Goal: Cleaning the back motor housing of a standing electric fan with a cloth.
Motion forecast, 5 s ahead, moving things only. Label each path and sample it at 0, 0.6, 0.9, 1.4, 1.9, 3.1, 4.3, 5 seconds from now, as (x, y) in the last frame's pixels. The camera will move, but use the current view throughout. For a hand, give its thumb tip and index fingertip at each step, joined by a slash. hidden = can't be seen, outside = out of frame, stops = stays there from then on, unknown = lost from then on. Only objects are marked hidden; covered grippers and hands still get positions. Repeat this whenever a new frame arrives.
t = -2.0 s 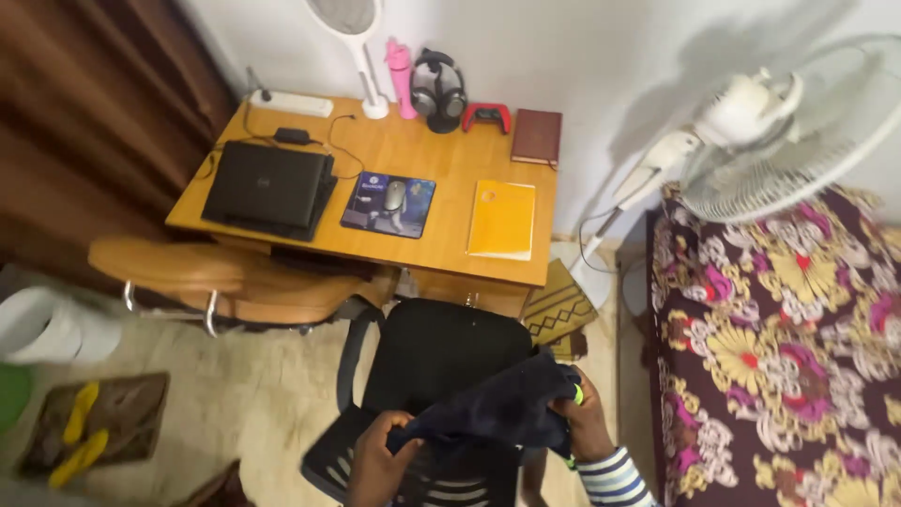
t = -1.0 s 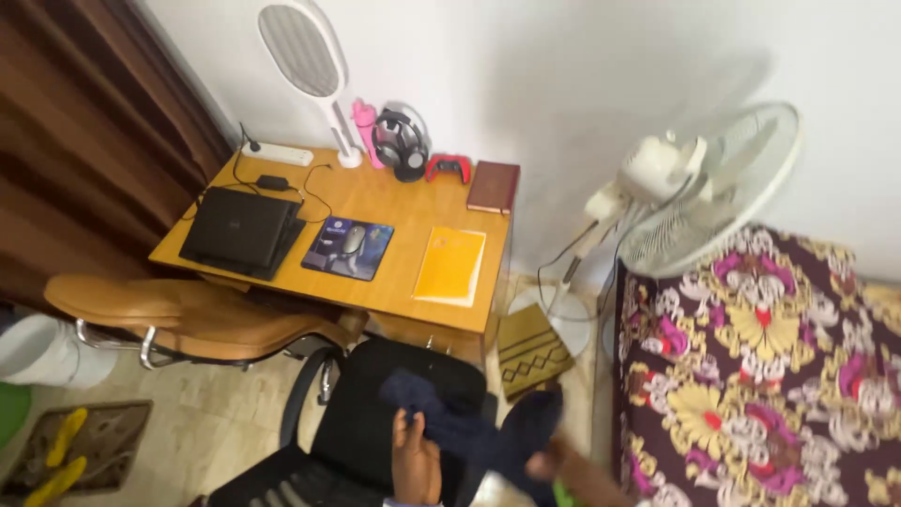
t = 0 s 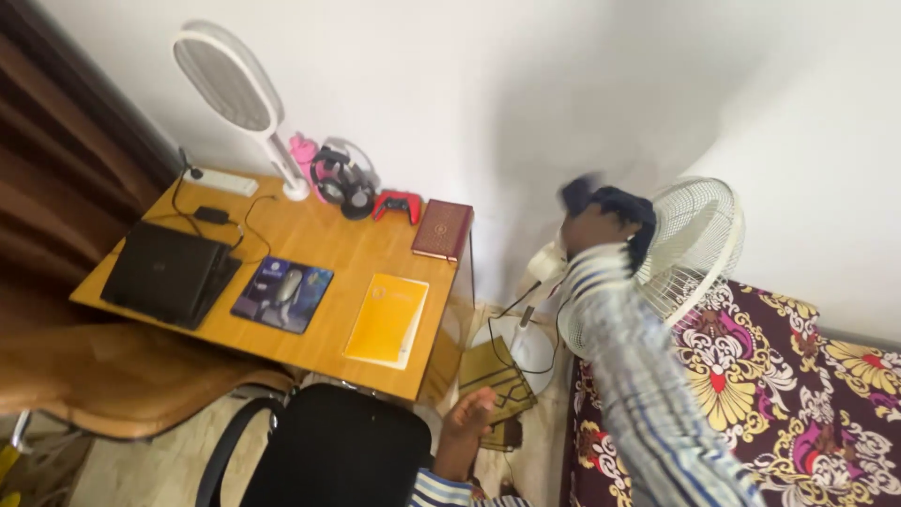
navy cloth with neon green patterned band: (614, 214) (555, 267) (516, 297) (525, 159) (617, 198) (600, 222) (649, 217) (572, 264)
left hand: (487, 402)/(487, 389) (511, 325)/(514, 319) (503, 302)/(491, 293) (561, 154)/(551, 153) (626, 194)/(619, 179) (599, 195)/(602, 191) (636, 225)/(652, 199) (555, 297)/(564, 274)
right hand: (579, 209)/(603, 201) (530, 290)/(544, 274) (539, 295)/(539, 284) (608, 203)/(626, 189) (615, 209)/(622, 199) (613, 219)/(620, 208) (641, 233)/(647, 248) (564, 278)/(564, 271)

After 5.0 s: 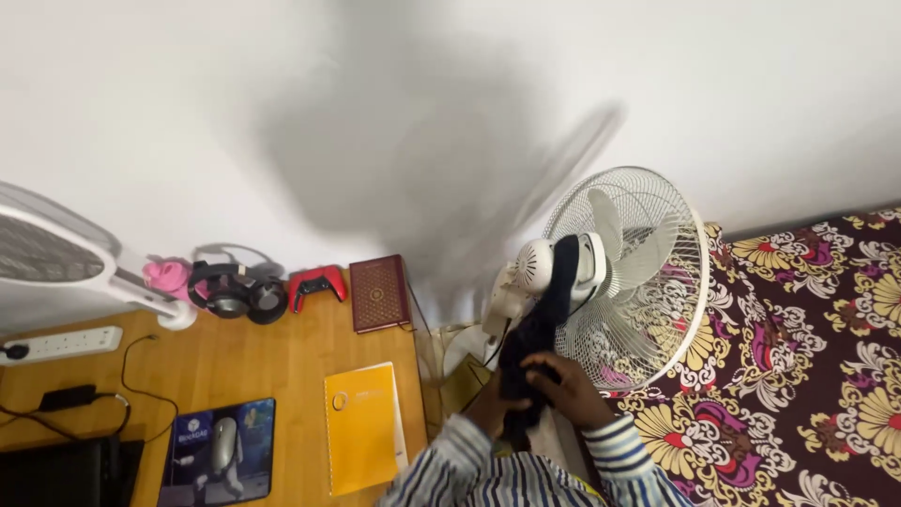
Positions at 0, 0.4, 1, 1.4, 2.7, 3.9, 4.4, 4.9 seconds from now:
navy cloth with neon green patterned band: (535, 345) (457, 290) (534, 250) (560, 242) (535, 247) (500, 320) (496, 297) (499, 244)
left hand: (534, 393)/(528, 353) (457, 290)/(467, 272) (552, 224)/(563, 234) (559, 289)/(567, 261) (549, 241)/(551, 239) (492, 301)/(508, 287) (518, 283)/(526, 285) (476, 267)/(469, 251)
right hand: (536, 369)/(531, 359) (583, 312)/(583, 288) (599, 280)/(604, 252) (589, 269)/(591, 255) (594, 265)/(595, 244) (595, 278)/(598, 256) (593, 271)/(597, 252) (570, 263)/(580, 249)

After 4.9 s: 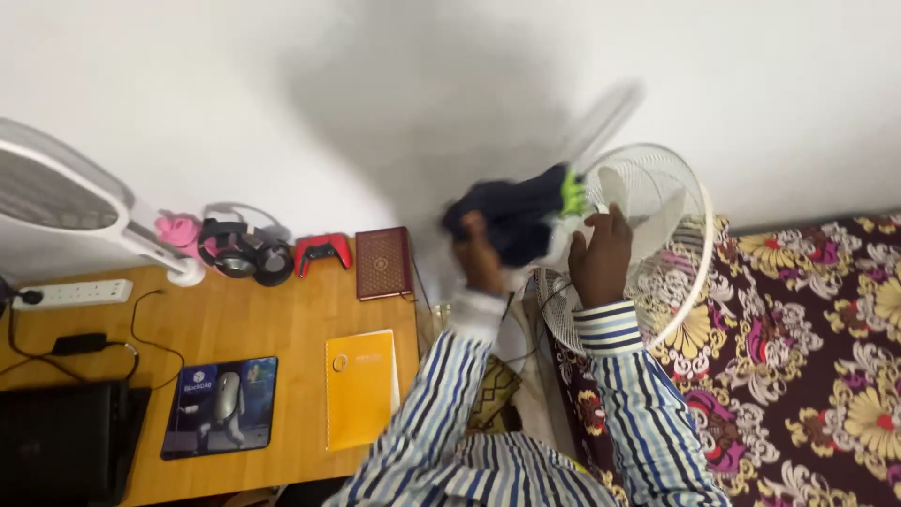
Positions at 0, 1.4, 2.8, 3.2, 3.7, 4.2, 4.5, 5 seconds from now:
navy cloth with neon green patterned band: (512, 215) outside hidden hidden outside outside outside outside
left hand: (489, 235)/(483, 222) outside unknown
right hand: (579, 236)/(590, 221) outside unknown

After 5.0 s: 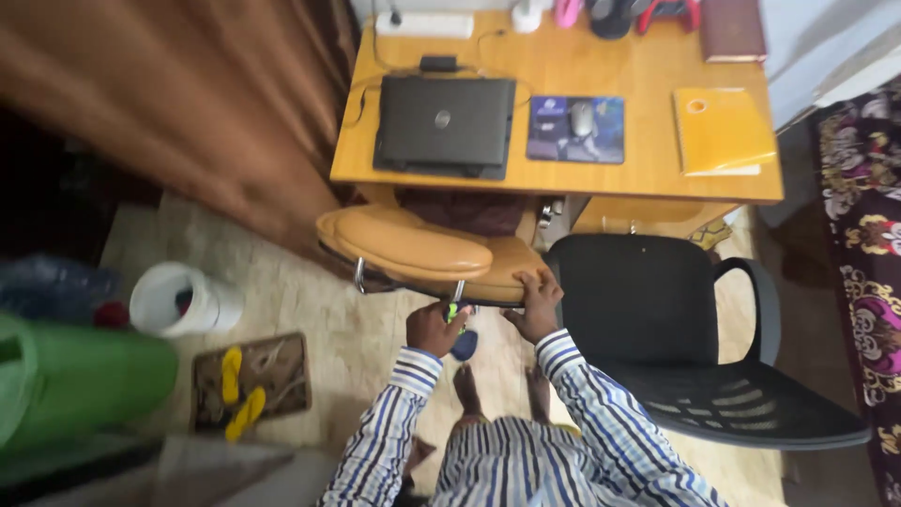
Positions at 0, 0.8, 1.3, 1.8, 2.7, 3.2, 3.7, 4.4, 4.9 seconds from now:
navy cloth with neon green patterned band: (459, 330) (491, 461) (485, 437) (474, 469) (503, 506) (457, 485) (492, 468) (561, 435) (637, 449)
tan leather office chair: (436, 256) (449, 339) (454, 332) (446, 341) (457, 368) (442, 358) (449, 358) stops
black mesh-back office chair: (655, 331) (655, 331) (658, 358) (690, 362) (722, 388) (695, 392) (692, 370) stops
left hand: (473, 312)/(457, 314) (499, 443)/(485, 440) (510, 431)/(495, 429) (481, 435)/(465, 443) (499, 473)/(483, 474) (466, 477)/(434, 448) unknown
right hand: (506, 315)/(519, 275) (631, 465)/(619, 401) (698, 488)/(733, 485) (748, 477)/(795, 488) outside/(755, 477) (585, 453)/(604, 429) (601, 378)/(595, 392) (697, 338)/(657, 376) (823, 395)/(770, 429)

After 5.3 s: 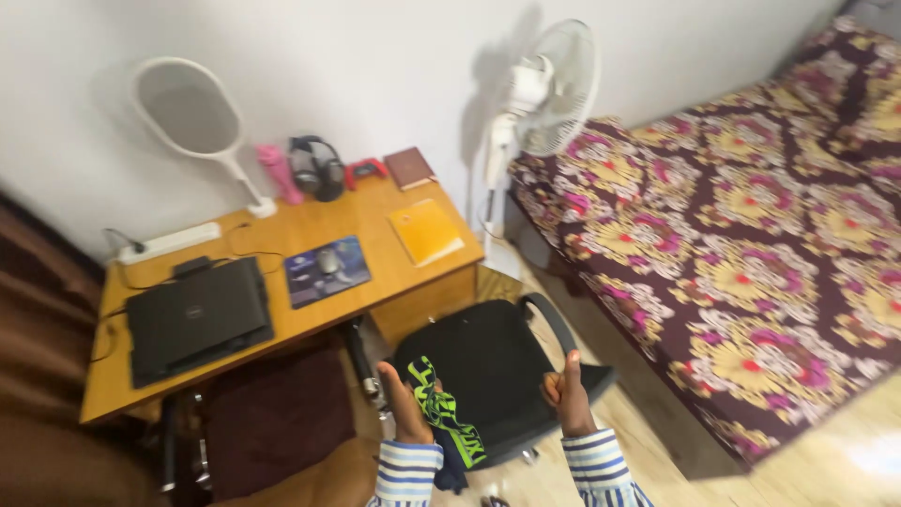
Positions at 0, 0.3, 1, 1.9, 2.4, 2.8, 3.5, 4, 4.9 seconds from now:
navy cloth with neon green patterned band: (445, 422) (445, 416) (348, 455) outside outside outside (403, 454) (464, 445) (376, 441)
left hand: (377, 367)/(423, 379) (386, 362)/(433, 383) (262, 439)/(316, 434) outside outside outside (332, 400)/(384, 417) (396, 389)/(444, 408) (283, 441)/(341, 423)
right hand: (574, 356)/(559, 398) (585, 355)/(566, 398) (444, 326)/(444, 371) (316, 368)/(335, 414) (309, 379)/(325, 427) (372, 367)/(378, 416) (527, 360)/(517, 406) (597, 358)/(583, 404) (455, 302)/(463, 345)

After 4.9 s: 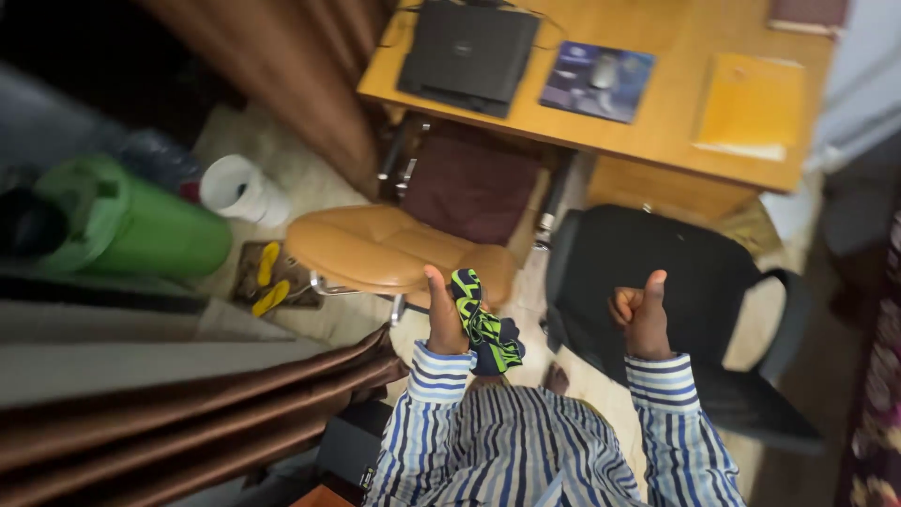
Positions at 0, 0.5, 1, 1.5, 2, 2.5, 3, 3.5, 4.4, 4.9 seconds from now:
navy cloth with neon green patterned band: (487, 331) (415, 261) (426, 145) (486, 137) (540, 144) (554, 164) (485, 165) (422, 141) (498, 154) (586, 196)
left hand: (424, 270)/(472, 292) (337, 198)/(395, 219) (367, 78)/(408, 81) (451, 55)/(472, 67) (529, 66)/(550, 82) (556, 86)/(576, 111) (474, 110)/(471, 147) (397, 95)/(404, 133) (492, 94)/(509, 126) (602, 133)/(605, 172)
right hand: (665, 276)/(631, 318) (549, 183)/(531, 230) (548, 86)/(535, 139) (589, 62)/(566, 117) (664, 96)/(626, 146) (695, 122)/(651, 168) (601, 115)/(580, 161) (531, 86)/(522, 132) (631, 140)/(597, 184) (725, 226)/(671, 256)

